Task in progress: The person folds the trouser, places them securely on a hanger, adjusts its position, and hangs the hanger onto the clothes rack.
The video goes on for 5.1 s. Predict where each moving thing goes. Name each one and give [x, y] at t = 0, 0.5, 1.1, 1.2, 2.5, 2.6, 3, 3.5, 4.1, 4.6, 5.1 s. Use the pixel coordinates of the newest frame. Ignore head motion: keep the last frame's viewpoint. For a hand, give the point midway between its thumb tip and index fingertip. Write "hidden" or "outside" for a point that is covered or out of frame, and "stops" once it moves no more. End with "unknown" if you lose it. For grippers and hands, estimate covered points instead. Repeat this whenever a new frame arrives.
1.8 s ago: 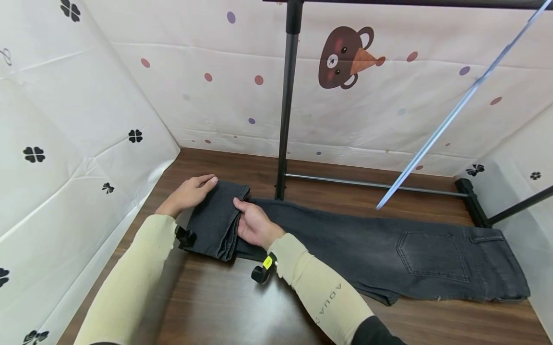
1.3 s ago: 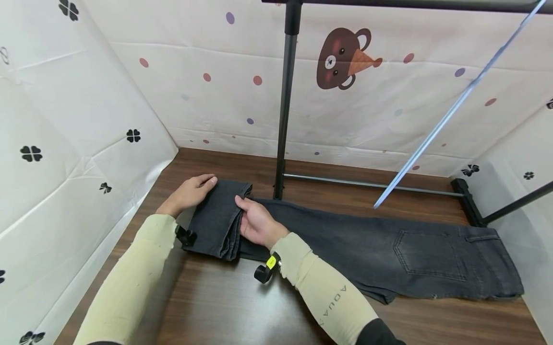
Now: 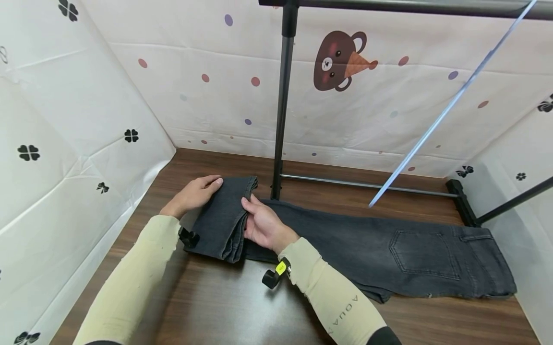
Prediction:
dark grey jeans: [349, 247] [350, 248] [350, 248] [350, 248] [355, 248] [355, 248] [357, 247] [359, 247] stops
left hand: [221, 178] [224, 177] [223, 176] [224, 176] [230, 180] [230, 180] [231, 182] [233, 182] [236, 183] stops
right hand: [246, 195] [250, 195] [258, 196] [259, 196] [273, 196] [273, 196] [274, 195] [277, 195] [282, 194] [285, 195] [289, 195]

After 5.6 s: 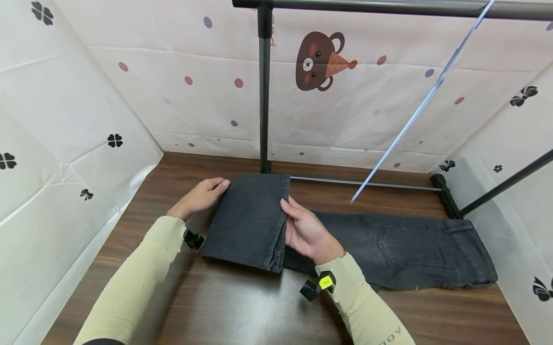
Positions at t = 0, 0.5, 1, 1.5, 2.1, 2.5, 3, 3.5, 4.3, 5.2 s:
dark grey jeans: [351, 242] [352, 243] [356, 242] [358, 242] [359, 241] [361, 240] [363, 239] [364, 235] [317, 238] [328, 238]
left hand: [229, 187] [231, 187] [233, 186] [233, 188] [235, 187] [238, 184] [240, 183] [241, 185] [243, 186] [248, 188]
right hand: [279, 193] [283, 193] [287, 193] [290, 194] [294, 193] [299, 194] [305, 196] [309, 196] [318, 196] [330, 198]

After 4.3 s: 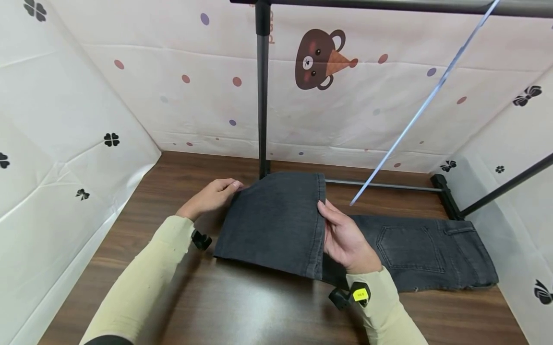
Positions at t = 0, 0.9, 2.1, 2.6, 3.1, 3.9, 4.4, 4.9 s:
dark grey jeans: [316, 240] [327, 240] [342, 242] [348, 243] [352, 243] [350, 246] [348, 249] [345, 251]
left hand: [242, 186] [246, 188] [248, 191] [249, 191] [253, 193] [252, 199] stops
right hand: [317, 198] [330, 200] [353, 206] [363, 210] [368, 211] [362, 219] [355, 229] [355, 248]

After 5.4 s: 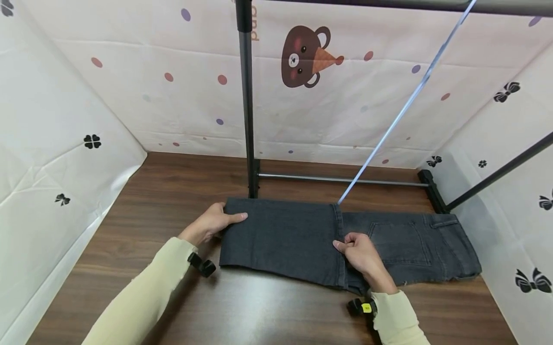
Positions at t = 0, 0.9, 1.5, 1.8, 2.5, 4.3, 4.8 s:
left hand: [240, 213] [231, 246] [239, 226] stops
right hand: [343, 247] [346, 261] [350, 249] [358, 243] [395, 231] unknown

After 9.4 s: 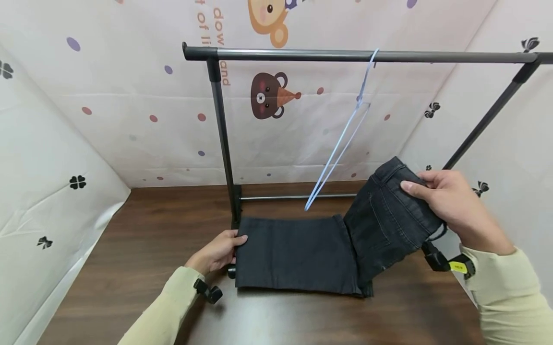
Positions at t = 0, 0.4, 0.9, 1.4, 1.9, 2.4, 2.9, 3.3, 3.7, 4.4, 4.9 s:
dark grey jeans: [353, 250] [351, 251] [346, 252] [343, 252] [335, 253] [330, 254] [323, 254] [315, 254] [308, 254] [301, 254] [296, 255]
right hand: [406, 187] [396, 193] [385, 196] [370, 197] [355, 198] [345, 203] [332, 208] [322, 212] [312, 215] [302, 222] [292, 225]

